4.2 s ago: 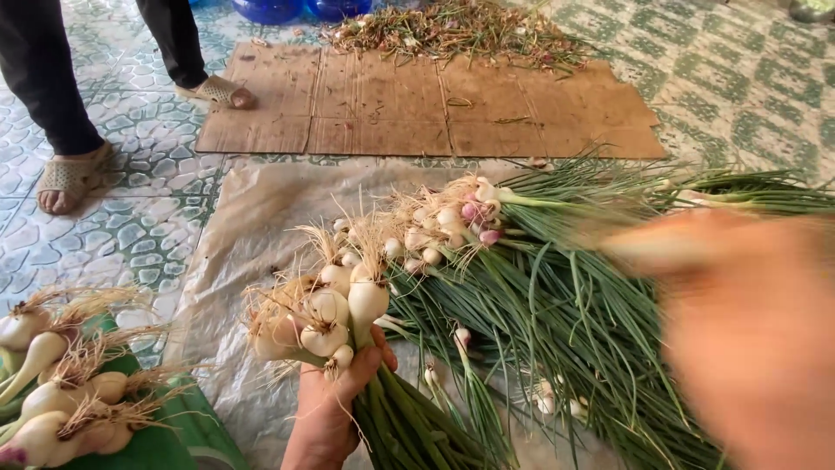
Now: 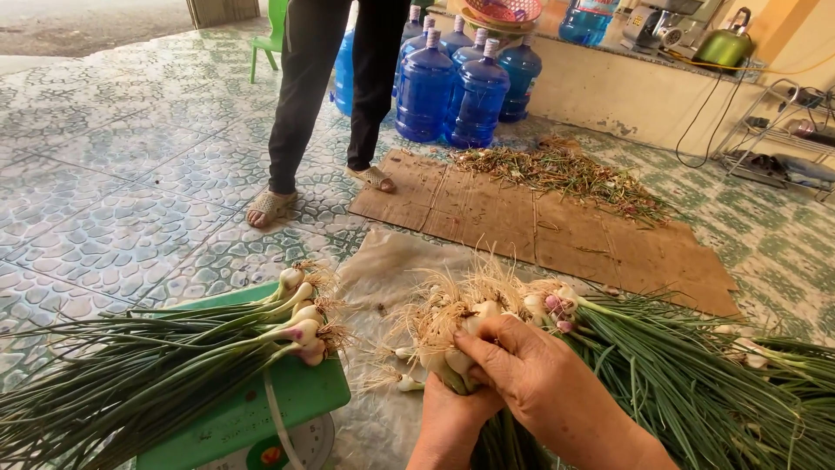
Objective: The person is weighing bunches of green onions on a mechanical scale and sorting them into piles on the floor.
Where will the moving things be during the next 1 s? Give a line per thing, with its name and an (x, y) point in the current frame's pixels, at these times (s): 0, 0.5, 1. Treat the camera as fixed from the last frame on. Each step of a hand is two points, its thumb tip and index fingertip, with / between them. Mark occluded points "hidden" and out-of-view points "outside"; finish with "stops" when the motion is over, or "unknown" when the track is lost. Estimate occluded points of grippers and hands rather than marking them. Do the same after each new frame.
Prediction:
right hand: (482, 364)/(456, 335) (454, 382)/(444, 332) (458, 354)/(445, 313)

